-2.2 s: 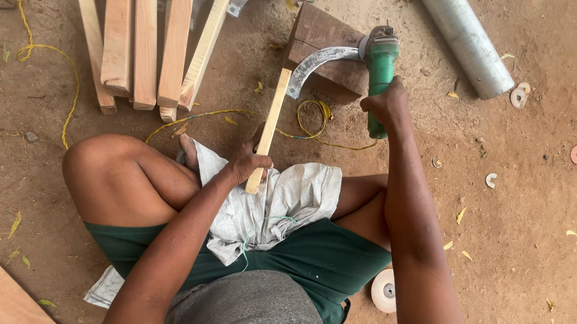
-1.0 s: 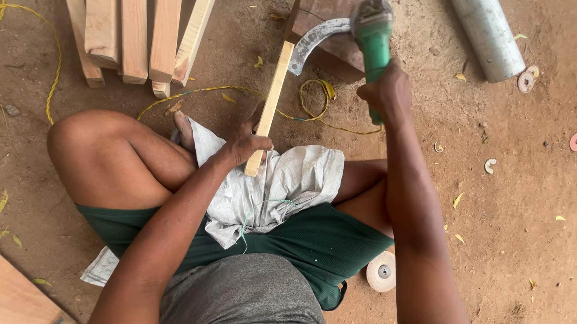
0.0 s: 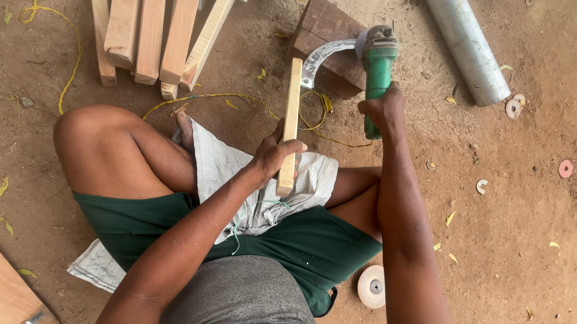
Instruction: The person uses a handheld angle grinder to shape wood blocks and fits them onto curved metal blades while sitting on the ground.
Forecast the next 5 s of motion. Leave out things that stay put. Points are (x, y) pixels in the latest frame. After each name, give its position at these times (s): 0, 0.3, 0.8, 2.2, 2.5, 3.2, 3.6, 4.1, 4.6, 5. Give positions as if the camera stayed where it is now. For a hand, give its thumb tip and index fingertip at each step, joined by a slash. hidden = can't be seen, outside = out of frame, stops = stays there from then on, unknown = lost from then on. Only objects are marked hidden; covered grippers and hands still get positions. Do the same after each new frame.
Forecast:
green angle grinder: (379, 72) (367, 72) (356, 85) (333, 91) (338, 84) (358, 71) (367, 71) (341, 84) (331, 91) (337, 82)
curved metal blade with wooden handle: (292, 110) (293, 108) (289, 109) (276, 113) (278, 115) (287, 121) (287, 123) (272, 117) (267, 113) (268, 111)
left hand: (303, 147)/(298, 123) (301, 147)/(296, 118) (290, 149)/(286, 125) (278, 152)/(275, 151) (281, 156)/(277, 153) (293, 162)/(289, 156) (295, 163)/(290, 157) (269, 158)/(270, 153) (266, 151)/(267, 147) (270, 154)/(270, 149)
right hand: (364, 104)/(382, 86) (357, 108)/(373, 85) (349, 123)/(358, 97) (333, 127)/(345, 95) (337, 121)/(350, 88) (345, 110)/(363, 87) (353, 103)/(373, 86) (338, 126)/(348, 87) (333, 130)/(344, 97) (332, 124)/(346, 97)

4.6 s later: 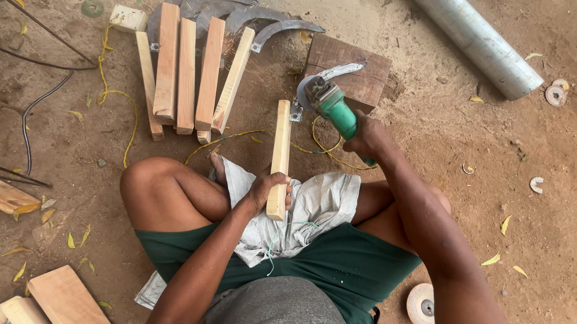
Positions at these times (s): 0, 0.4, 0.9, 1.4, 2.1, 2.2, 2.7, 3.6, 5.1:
green angle grinder: (337, 113) (340, 104) (342, 101) (340, 96) (344, 78) (359, 77) (365, 85) (338, 89) (380, 105)
curved metal blade with wooden handle: (281, 144) (282, 142) (285, 147) (289, 146) (286, 141) (288, 144) (284, 146) (223, 54) (312, 60)
left hand: (285, 176)/(288, 174) (289, 179)/(291, 175) (296, 181)/(299, 182) (304, 181)/(305, 177) (303, 177)/(304, 175) (303, 177)/(304, 174) (296, 185)/(298, 180) (198, 40)/(194, 35) outside
right hand: (347, 147)/(351, 115) (344, 141)/(353, 115) (342, 140)/(352, 108) (342, 132)/(355, 99) (344, 118)/(358, 100) (347, 111)/(363, 94) (362, 124)/(373, 101) (332, 124)/(337, 101) (374, 134)/(385, 120)

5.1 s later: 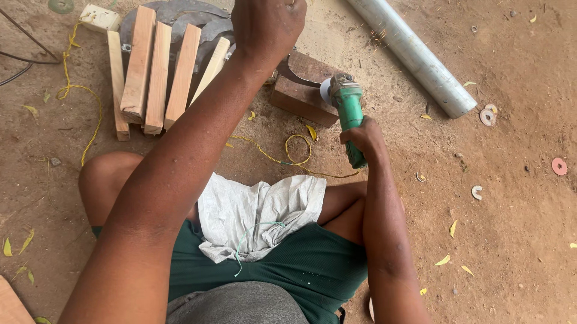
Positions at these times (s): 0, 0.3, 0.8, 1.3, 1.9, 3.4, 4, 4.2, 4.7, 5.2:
green angle grinder: (349, 113) (379, 124) (386, 98) (357, 98) (357, 97) (347, 107) (356, 109) (359, 105) (360, 112) (354, 116)
curved metal blade with wooden handle: (281, 65) (263, 56) (292, 112) (289, 103) (285, 107) stops
left hand: outside (284, 52)/outside (230, 98)/(226, 105) (247, 106)/(245, 111) (246, 108)/(245, 110) (248, 114)/(243, 117) stops
right hand: (343, 141)/(355, 128) (368, 143)/(377, 132) (372, 130)/(383, 113) (357, 132)/(372, 107) (350, 134)/(367, 104) (355, 137)/(361, 117) (366, 141)/(374, 119) (362, 136)/(375, 116) (365, 151)/(377, 128) (362, 149)/(373, 128)

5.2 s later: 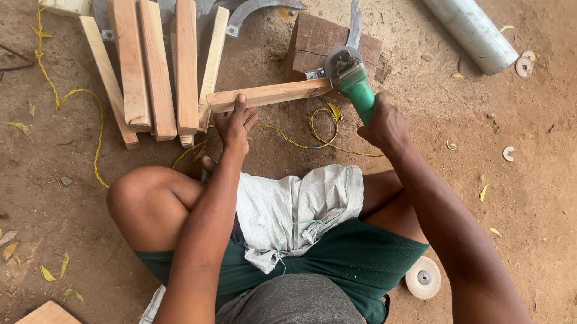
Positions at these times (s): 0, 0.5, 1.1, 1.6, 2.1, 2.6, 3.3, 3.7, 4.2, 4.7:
green angle grinder: (359, 92) (378, 66) (381, 61) (357, 95) (365, 92) (349, 84) (348, 95) (352, 101) (376, 95) (345, 109)
curved metal blade with wooden handle: (283, 93) (285, 103) (285, 100) (281, 96) (280, 96) (282, 99) (263, 103) (258, 98) (267, 93) (241, 85)
left hand: (243, 98)/(239, 99) (242, 106)/(238, 107) (241, 107)/(236, 107) (241, 99)/(235, 101) (239, 101)/(231, 102) (241, 104)/(238, 105) (280, 89)/(263, 100) (280, 87)/(269, 93) (287, 86)/(284, 95) (261, 78)/(237, 88)
right hand: (369, 128)/(379, 103) (374, 106)/(394, 82) (380, 100)/(393, 79) (368, 131)/(379, 107) (366, 131)/(380, 112) (359, 120)/(365, 97) (357, 133)/(365, 113) (355, 134)/(363, 110) (372, 128)/(383, 104) (347, 144)/(354, 113)

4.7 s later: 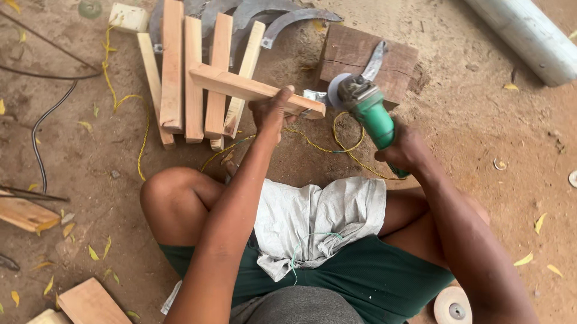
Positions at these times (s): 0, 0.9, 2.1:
green angle grinder: (375, 119) (404, 70) (400, 64)
curved metal blade with wooden handle: (270, 95) (265, 108) (264, 107)
left hand: (289, 88)/(268, 97) (283, 100)/(264, 103) (283, 101)/(257, 101)
right hand: (375, 156)/(385, 124) (400, 110)/(416, 87) (398, 99)/(414, 79)

